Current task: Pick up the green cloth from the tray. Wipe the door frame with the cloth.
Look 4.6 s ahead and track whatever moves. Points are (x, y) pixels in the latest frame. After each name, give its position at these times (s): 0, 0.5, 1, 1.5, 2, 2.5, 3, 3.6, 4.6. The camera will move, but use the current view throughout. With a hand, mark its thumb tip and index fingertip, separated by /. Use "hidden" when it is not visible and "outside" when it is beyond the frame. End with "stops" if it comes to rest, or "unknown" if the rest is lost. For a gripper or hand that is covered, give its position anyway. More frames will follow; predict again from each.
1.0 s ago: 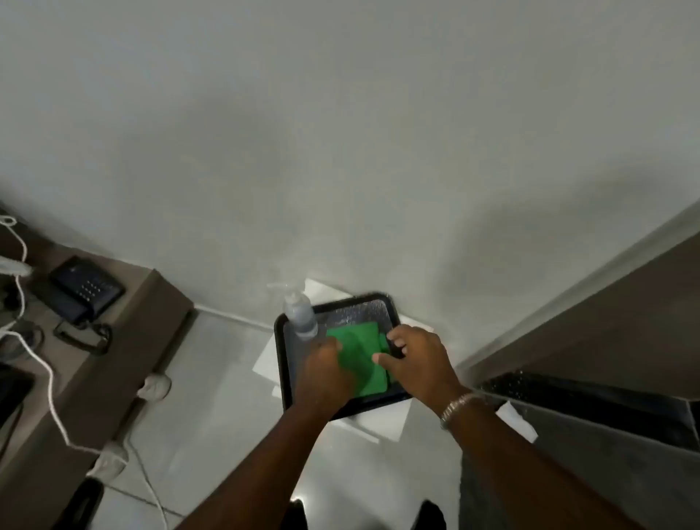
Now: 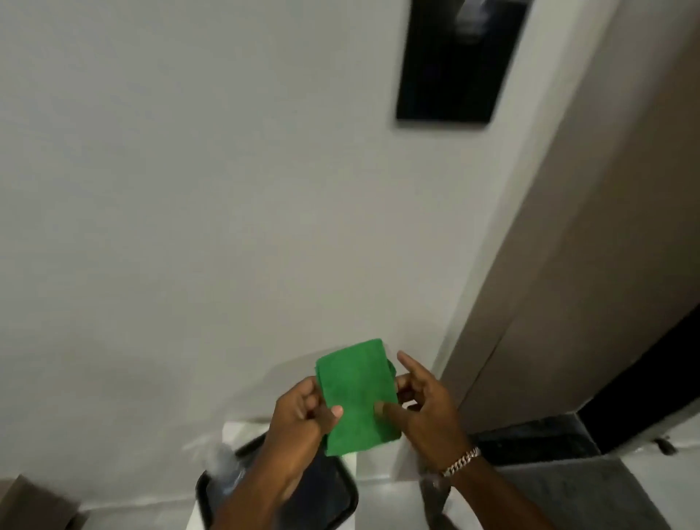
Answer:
folded green cloth: (358, 397) (607, 164) outside outside outside outside outside outside outside
left hand: (337, 416)/(342, 389) (559, 170)/(605, 124) (651, 33)/outside outside outside outside outside unknown
right hand: (375, 408)/(394, 356) (621, 177)/(664, 137) outside outside outside outside outside outside unknown

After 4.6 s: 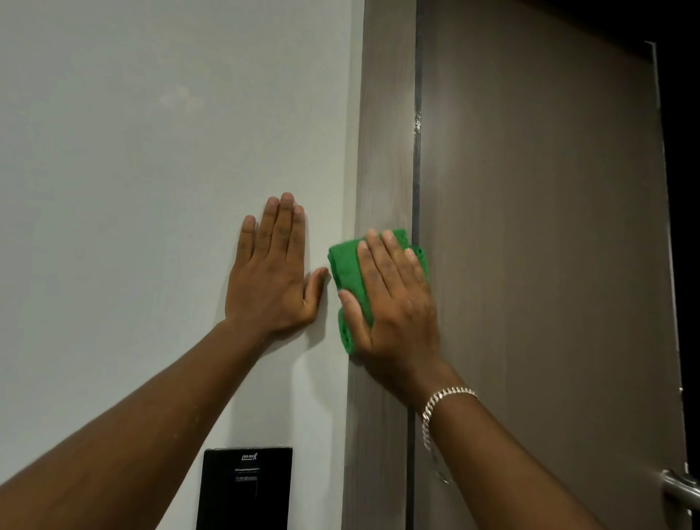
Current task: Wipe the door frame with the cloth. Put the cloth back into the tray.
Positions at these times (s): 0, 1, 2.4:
folded green cloth: (377, 290) (372, 298) outside
left hand: (323, 267)/(294, 206) (308, 275)/(291, 223) outside
right hand: (348, 286)/(369, 238) (339, 298)/(365, 248) outside

